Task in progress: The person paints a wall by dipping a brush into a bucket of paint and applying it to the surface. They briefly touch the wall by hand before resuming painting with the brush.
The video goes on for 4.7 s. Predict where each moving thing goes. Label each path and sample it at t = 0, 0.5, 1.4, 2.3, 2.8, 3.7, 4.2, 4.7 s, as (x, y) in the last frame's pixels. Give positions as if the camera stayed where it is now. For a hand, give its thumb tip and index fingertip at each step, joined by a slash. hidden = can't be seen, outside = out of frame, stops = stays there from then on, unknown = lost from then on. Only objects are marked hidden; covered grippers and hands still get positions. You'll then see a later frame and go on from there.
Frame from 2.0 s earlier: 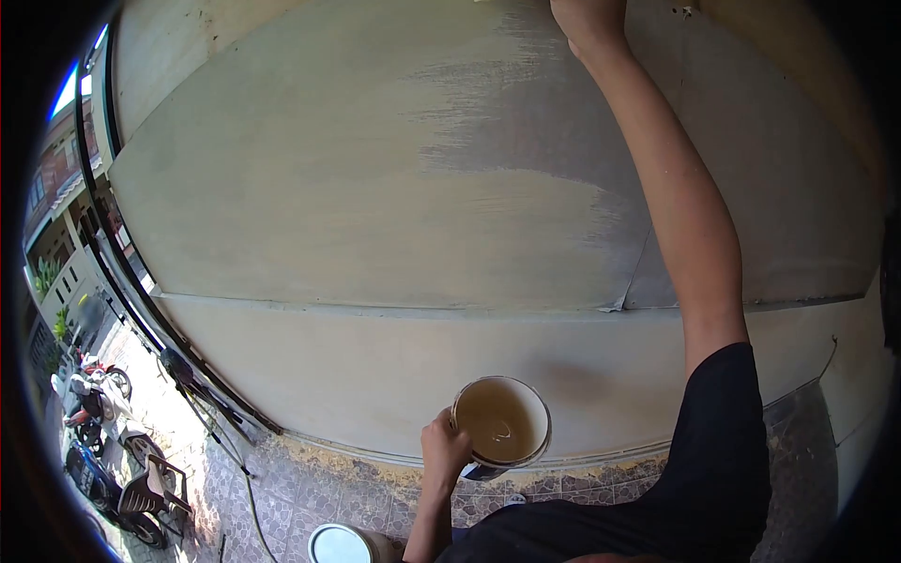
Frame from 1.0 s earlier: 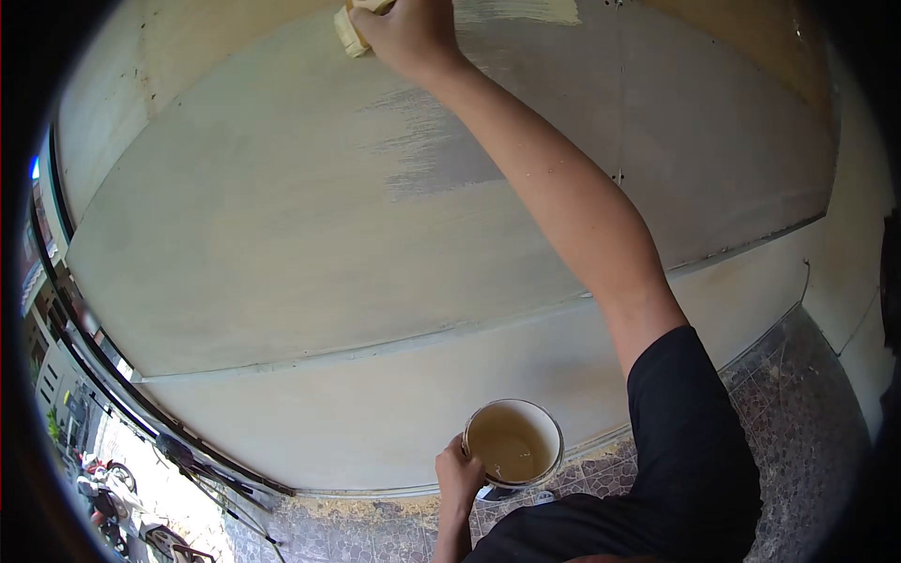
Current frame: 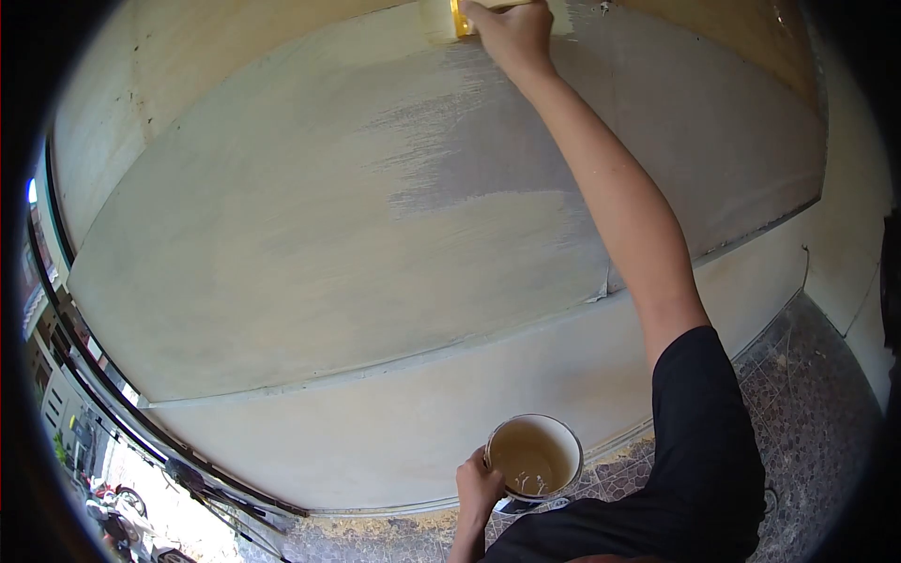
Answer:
small open paint bucket: (534, 459) (533, 458) (565, 446) (568, 442) (558, 448) (554, 455) (548, 462) (528, 466)
paintbrush with red-tipped wooden handle: (472, 14) (408, 22) (493, 16) (500, 28) (479, 28) (445, 30) (502, 21) (286, 70)
left hand: (497, 460)/(494, 448) (499, 459)/(494, 449) (533, 446)/(528, 434) (533, 445)/(530, 433) (523, 445)/(518, 438) (519, 456)/(515, 445) (514, 463)/(509, 450) (495, 466)/(489, 454)
right hand: (466, 2)/outside (401, 28)/(397, 22) (482, 21)/(476, 18) (489, 27)/(487, 19) (605, 5)/(605, 14) (442, 34)/(443, 27) outside (294, 75)/(285, 74)

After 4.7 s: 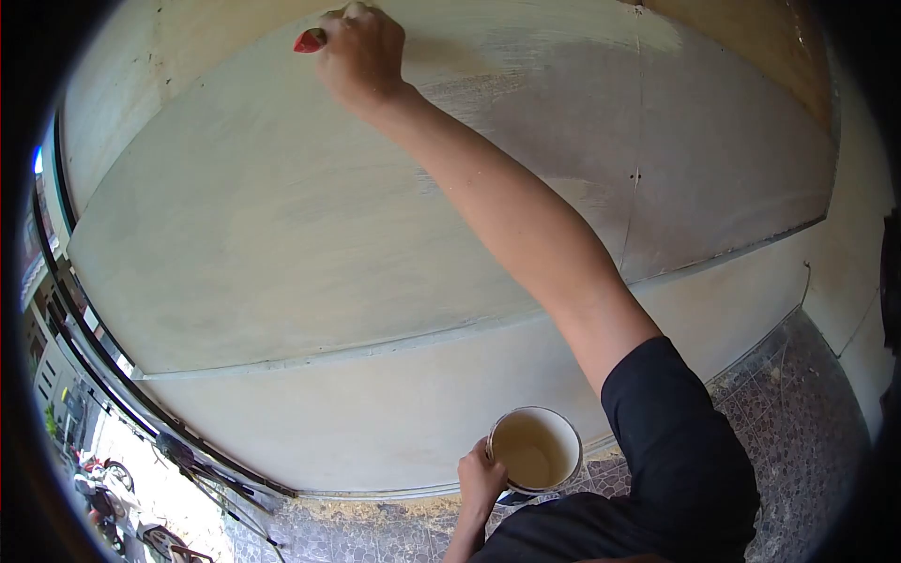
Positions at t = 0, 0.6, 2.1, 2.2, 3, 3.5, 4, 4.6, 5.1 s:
small open paint bucket: (534, 452) (538, 453) (560, 440) (554, 440) (532, 431) (531, 436) (533, 445) (536, 449) (533, 460)
paintbrush with red-tipped wooden handle: (328, 32) (700, 55) (495, 254) (538, 277) (532, 431) (537, 431) (544, 423) (537, 449) (536, 453)
left hand: (502, 450)/(496, 439) (505, 449)/(502, 437) (526, 442)/(522, 429) (522, 441)/(517, 428) (504, 437)/(502, 420) (504, 440)/(498, 425) (506, 453)/(494, 434) (509, 452)/(504, 434) (509, 463)/(505, 451)
right hand: (336, 38)/(326, 37) (678, 40)/(677, 38) (489, 263)/(486, 261) (529, 284)/(528, 278) (529, 434)/(532, 432) (537, 437)/(538, 433) (542, 425)/(539, 419) (541, 447)/(545, 448) (531, 457)/(530, 452)

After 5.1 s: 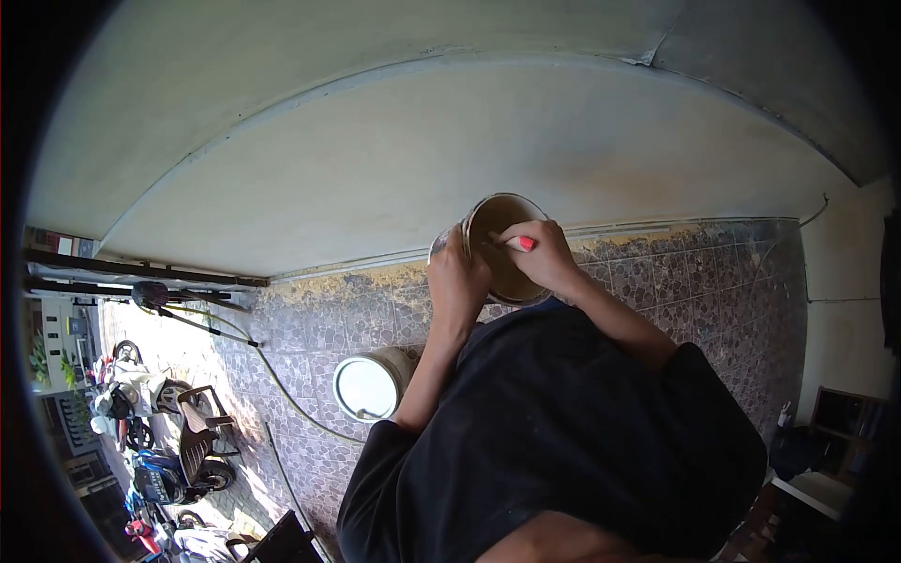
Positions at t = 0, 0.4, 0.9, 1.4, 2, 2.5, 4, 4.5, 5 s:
small open paint bucket: (501, 249) (498, 258) (497, 276) (529, 265) (584, 239) (561, 242) (487, 233) (508, 239) (506, 237)
paintbrush with red-tipped wooden handle: (505, 241) (502, 259) (498, 279) (528, 265) (597, 238) (571, 237) outside outside (807, 47)
left hand: (470, 249)/(467, 232) (464, 264)/(454, 239) (460, 274)/(458, 259) (496, 262)/(495, 253) (557, 234)/(549, 231) (534, 244)/(525, 243) (446, 232)/(440, 224) (471, 237)/(467, 238) (468, 234)/(462, 229)
right hand: (498, 244)/(498, 238) (495, 265)/(495, 260) (494, 287)/(495, 282) (520, 272)/(518, 267) (586, 240)/(586, 238) (561, 244)/(560, 238) unknown

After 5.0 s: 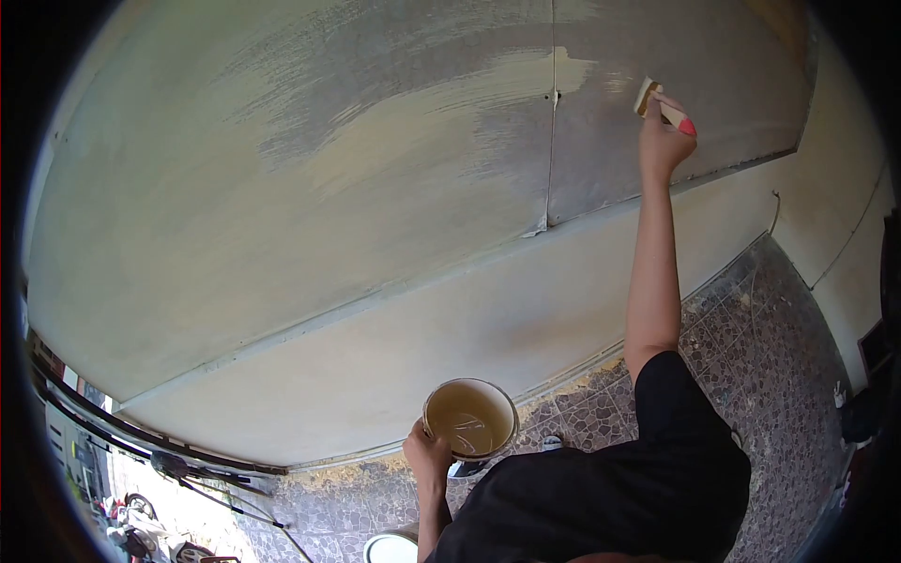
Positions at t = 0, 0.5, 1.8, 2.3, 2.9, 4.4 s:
small open paint bucket: (470, 421) (478, 415) (467, 428) (470, 424) (449, 434) (432, 433)
paintbrush with red-tipped wooden handle: (663, 108) (493, 110) (487, 56) (435, 76) (209, 214) (306, 179)
left hand: (437, 426)/(434, 423) (446, 419)/(444, 413) (435, 432)/(430, 427) (437, 428)/(433, 418) (418, 436)/(416, 428) (400, 435)/(401, 430)
right hand: (652, 96)/(651, 92) (481, 109)/(479, 108) (479, 69)/(471, 60) (424, 72)/(422, 71) (209, 220)/(206, 225) (300, 182)/(295, 185)

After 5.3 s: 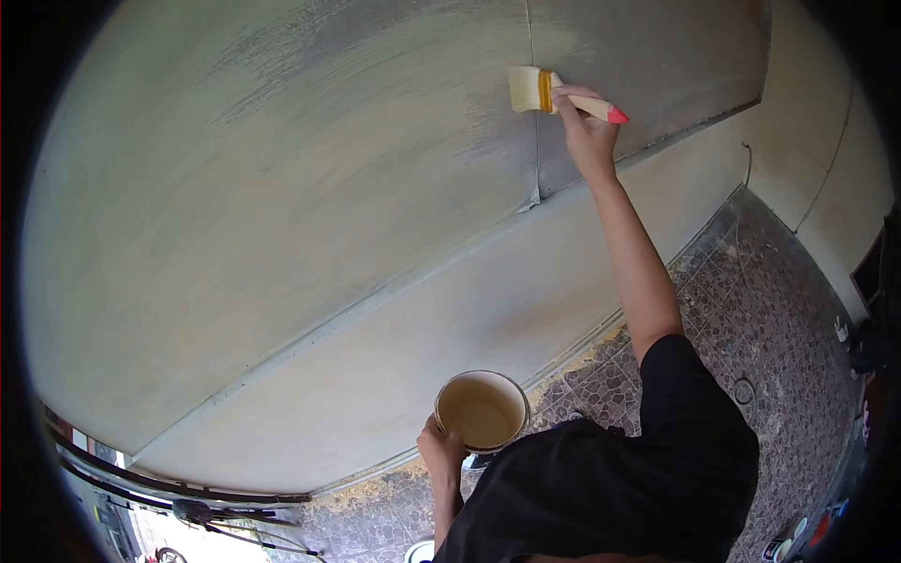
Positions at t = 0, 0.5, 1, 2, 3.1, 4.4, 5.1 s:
small open paint bucket: (481, 412) (511, 395) (518, 398) (516, 401) (493, 415) (586, 326) (584, 328)
paintbrush with red-tipped wooden handle: (565, 96) (447, 236) (489, 140) (484, 175) (553, 124) (594, 316) (580, 329)
left hand: (447, 418)/(447, 420) (482, 401)/(476, 403) (490, 405)/(485, 404) (486, 409)/(483, 407) (462, 429)/(461, 430) (564, 331)/(555, 321) (567, 337)/(549, 327)
right hand: (558, 95)/(557, 91) (455, 246)/(451, 247) (485, 156)/(484, 153) (479, 181)/(476, 179) (547, 136)/(541, 124) (602, 326)/(588, 319) (582, 334)/(577, 330)

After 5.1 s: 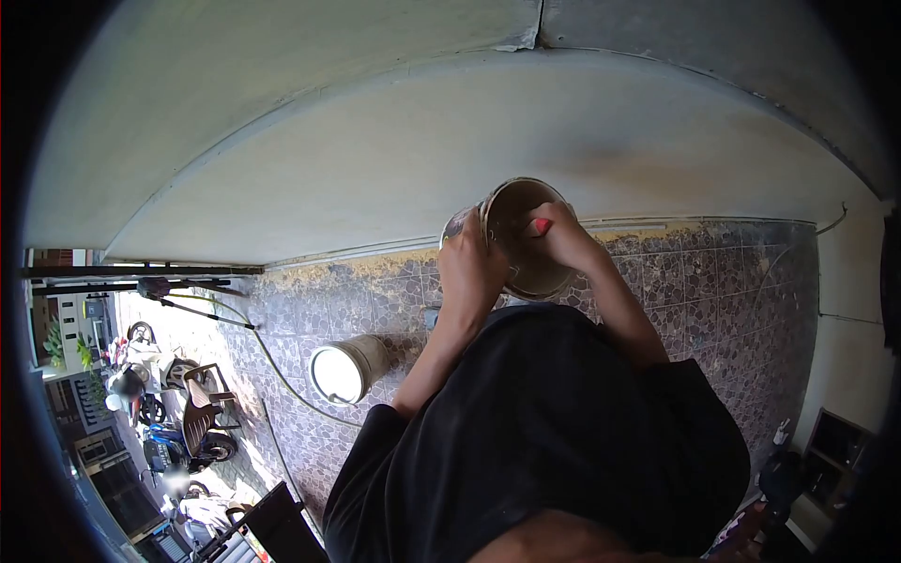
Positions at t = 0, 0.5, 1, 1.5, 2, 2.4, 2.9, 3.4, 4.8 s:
small open paint bucket: (520, 238) (515, 237) (520, 240) (522, 242) (522, 247) (536, 248) (529, 256) (487, 257) (349, 255)
paintbrush with red-tipped wooden handle: (528, 231) (524, 243) (519, 240) (522, 245) (526, 249) (540, 250) (535, 251) (504, 255) (376, 233)
left hand: (489, 237)/(478, 211) (481, 231)/(482, 221) (486, 234)/(487, 223) (488, 244)/(482, 220) (488, 247)/(486, 233) (502, 244)/(500, 233) (488, 253)/(483, 239) (453, 256)/(448, 246) (316, 259)/(316, 254)
right hand: (525, 238)/(523, 229) (525, 258)/(510, 249) (519, 247)/(510, 242) (524, 253)/(512, 245) (520, 260)/(518, 253) (536, 262)/(527, 252) (521, 258)/(525, 254) (490, 257)/(497, 255) (370, 232)/(376, 228)

